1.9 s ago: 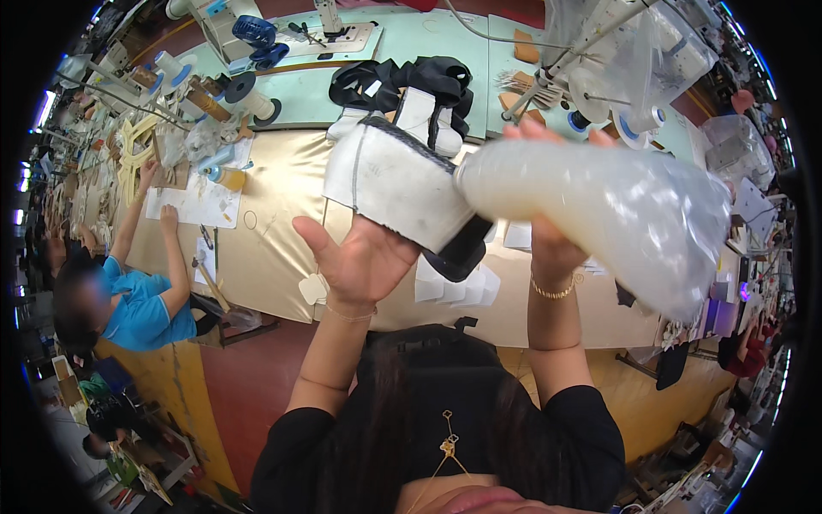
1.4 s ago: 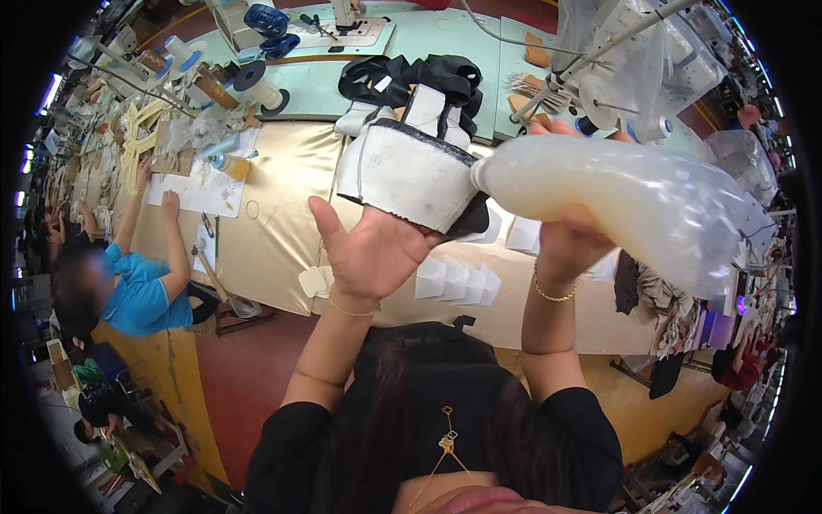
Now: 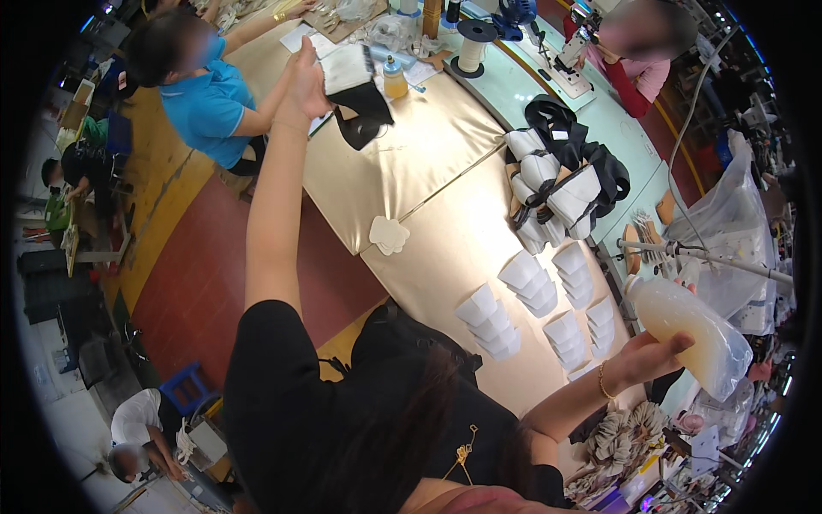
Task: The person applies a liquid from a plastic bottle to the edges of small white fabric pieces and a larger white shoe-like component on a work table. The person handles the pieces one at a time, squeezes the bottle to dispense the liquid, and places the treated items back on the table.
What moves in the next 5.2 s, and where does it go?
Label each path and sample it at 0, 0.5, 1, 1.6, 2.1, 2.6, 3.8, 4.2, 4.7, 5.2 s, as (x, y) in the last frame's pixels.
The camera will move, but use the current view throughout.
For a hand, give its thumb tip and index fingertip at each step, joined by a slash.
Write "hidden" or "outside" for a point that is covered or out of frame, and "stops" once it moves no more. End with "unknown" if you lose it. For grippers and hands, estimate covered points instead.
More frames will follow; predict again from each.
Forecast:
clear plastic glue bottle: (687, 328) (677, 318) (673, 333) (668, 370) (667, 314) (644, 334) (663, 353) (682, 358) (687, 338) (679, 338)
white shoe upper with black trim: (347, 75) (340, 132) (337, 140) (344, 145) stops
white shoe upper with black trim: (574, 195) (574, 195) (574, 195) (574, 191) (618, 241) (594, 272) (545, 241) (564, 265) (563, 275) (583, 263)
left hand: (306, 33)/(357, 46) (326, 126)/(337, 138) (350, 191)/(329, 179) (554, 208)/(540, 183) (635, 243)/(637, 233) (552, 214)/(553, 270) (539, 210)/(567, 215) (579, 246)/(593, 233) (574, 242)/(591, 243) (570, 228)/(605, 247)
right hand: (691, 339)/(707, 308) (682, 330)/(696, 298) (678, 345)/(694, 309) (673, 382)/(684, 350) (650, 332)/(668, 277) (624, 374)/(625, 283) (650, 358)/(668, 301) (670, 361)/(706, 323) (674, 329)/(709, 307) (660, 319)/(691, 283)

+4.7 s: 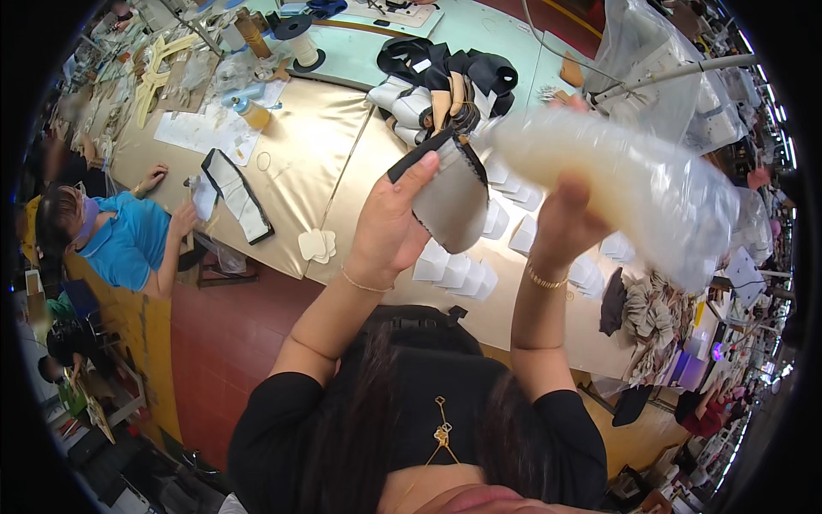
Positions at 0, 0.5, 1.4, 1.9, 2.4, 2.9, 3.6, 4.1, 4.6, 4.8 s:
clear plastic glue bottle: (614, 177) (605, 183) (615, 194) (623, 173) (621, 185) (615, 139) (584, 205) (595, 234) (611, 216) (639, 171)
white shoe upper with black trim: (448, 193) (463, 165) (456, 161) (457, 169) (433, 164) (451, 180) (442, 147) (456, 144) (486, 155) (505, 170)
left hand: (425, 156)/(452, 146) (409, 147)/(466, 139) (394, 141)/(459, 130) (389, 145)/(448, 135) (346, 136)/(429, 127) (363, 151)/(443, 148) (329, 137)/(464, 133) (317, 141)/(445, 116) (329, 156)/(459, 143) (335, 156)/(454, 148)
right hand: (578, 176)/(627, 127) (550, 176)/(587, 115) (567, 185)/(607, 117) (592, 170)/(617, 117) (601, 198)/(626, 134) (574, 143)/(610, 107) (551, 196)/(569, 122) (555, 228)/(587, 143) (571, 217)/(609, 135) (590, 173)/(621, 120)

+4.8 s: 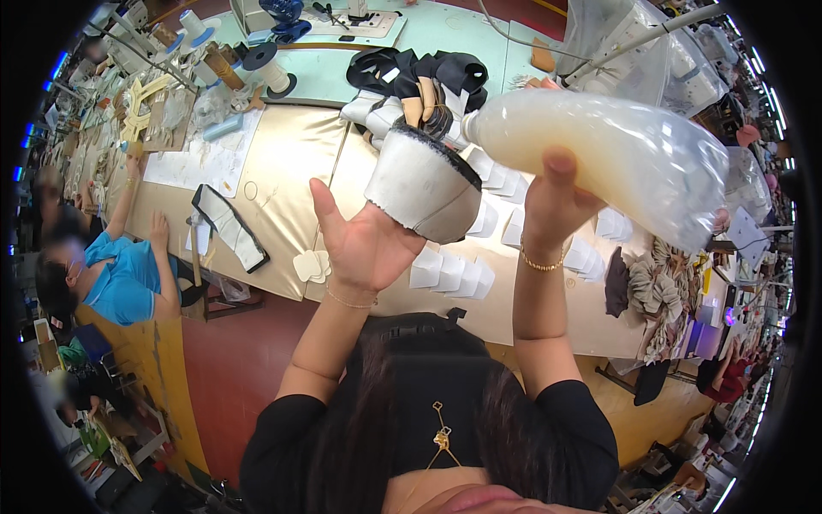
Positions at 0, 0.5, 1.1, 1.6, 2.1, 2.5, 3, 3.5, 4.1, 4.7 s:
clear plastic glue bottle: (604, 150) (599, 142) (599, 171) (573, 134) (556, 151) (547, 187) (553, 204) (604, 183) (609, 167) (634, 193)
white shoe upper with black trim: (424, 184) (425, 190) (395, 198) (409, 203) (411, 191) (398, 174) (401, 169) hidden hidden (407, 218)
left hand: (302, 184)/(419, 156) (306, 183)/(416, 163) (320, 168)/(404, 154) (359, 215)/(402, 178) (321, 178)/(429, 166) (303, 169)/(435, 151) (303, 179)/(436, 154) unknown
right hand: (547, 162)/(580, 99) (535, 141)/(568, 101) (562, 183)/(589, 112) (518, 144)/(546, 91) (477, 173)/(506, 129) (480, 189)/(505, 120) (471, 191)/(506, 137) (533, 189)/(561, 122) (548, 171)/(579, 105) (605, 189)/(640, 132)

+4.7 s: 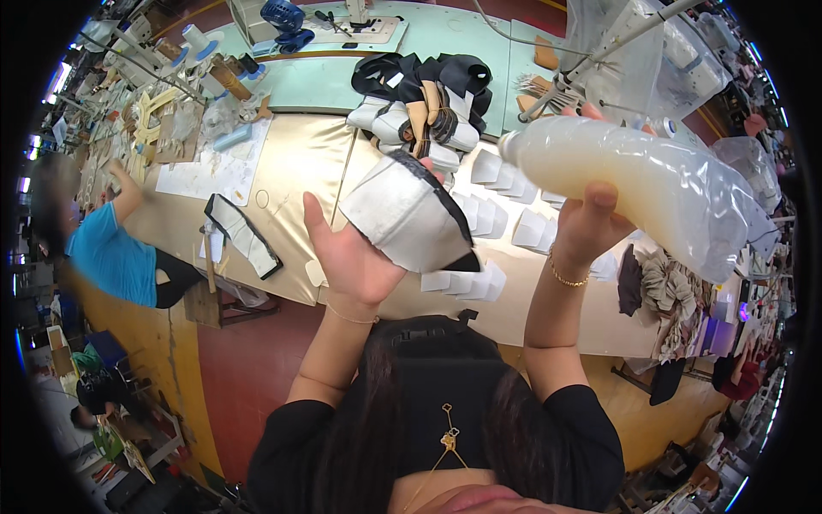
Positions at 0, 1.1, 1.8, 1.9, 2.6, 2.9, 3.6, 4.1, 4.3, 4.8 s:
clear plastic glue bottle: (632, 180) (576, 186) (558, 201) (569, 167) (568, 215) (599, 184) (609, 164) (611, 169) (632, 157) (582, 209)
white shoe upper with black trim: (408, 215) (421, 192) (407, 177) (417, 186) (412, 177) (426, 183) (436, 190) (430, 190) stops
left hand: (302, 186)/(407, 156) (320, 179)/(424, 151) (324, 180)/(453, 164) (324, 181)/(454, 164) (305, 179)/(423, 140) (307, 183)/(425, 141) (311, 193)/(436, 160) (315, 215)/(428, 171) (303, 175)/(411, 149) unknown
right hand: (599, 177)/(636, 118) (529, 192)/(575, 122) (529, 183)/(526, 104) (506, 184)/(536, 106) (564, 190)/(551, 127) (585, 184)/(601, 122) (563, 163)/(616, 113) (564, 162)/(595, 103) (614, 170)/(633, 105) (536, 208)/(578, 116)

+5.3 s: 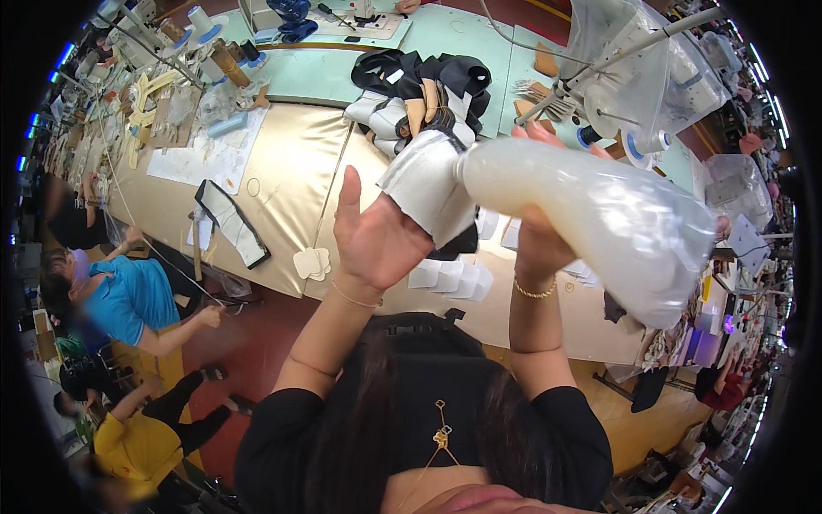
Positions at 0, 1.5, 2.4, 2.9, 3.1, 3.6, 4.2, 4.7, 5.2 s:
clear plastic glue bottle: (597, 209) (637, 168) (583, 174) (577, 200) (569, 234) (620, 177) (648, 204) (588, 193) (568, 204)
white shoe upper with black trim: (428, 186) (421, 174) (430, 170) (414, 158) (414, 158) (414, 158) (413, 158) (412, 171) (396, 161)
left hand: (332, 167)/(432, 155) (311, 155)/(410, 132) (322, 167)/(438, 142) (298, 171)/(424, 126) unknown
right hand: (537, 213)/(586, 136) (607, 162)/(635, 124) (521, 183)/(564, 121) (551, 191)/(565, 135) (547, 209)/(557, 140) (587, 177)/(622, 123) (650, 229)/(678, 167) (541, 189)/(575, 119) (527, 201)/(567, 140)

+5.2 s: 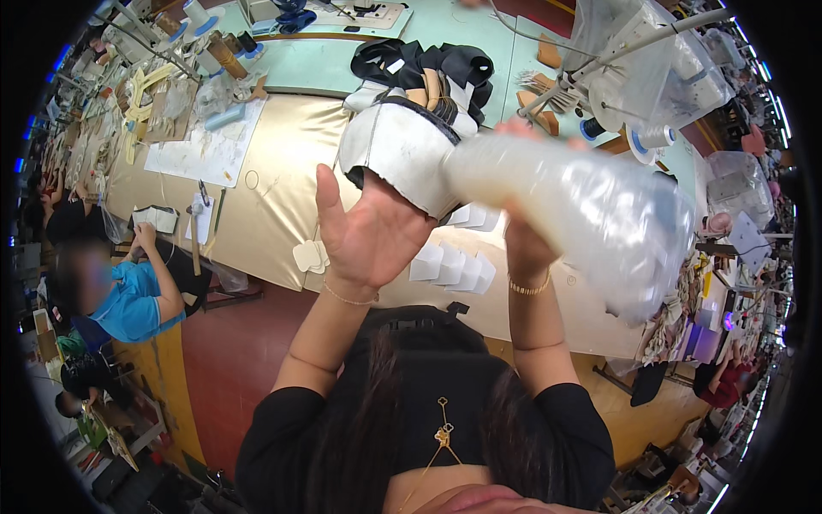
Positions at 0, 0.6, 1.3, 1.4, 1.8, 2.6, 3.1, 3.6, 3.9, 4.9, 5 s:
clear plastic glue bottle: (578, 206) (593, 179) (623, 192) (607, 203) (622, 164) (585, 160) (555, 161) (574, 193) (548, 230) (514, 289) (510, 289)
white shoe upper with black trim: (399, 157) (404, 158) (408, 167) (408, 168) (410, 173) (218, 140) (236, 205) stops
right hand: (536, 202)/(577, 138) (540, 199)/(593, 139) (610, 210)/(624, 139) (552, 219)/(595, 124) (575, 162)/(596, 111) (574, 161)/(586, 131) (540, 161)/(561, 134) (553, 201)/(567, 177) (533, 244)/(555, 228) (511, 307)/(527, 287) (510, 310)/(525, 290)

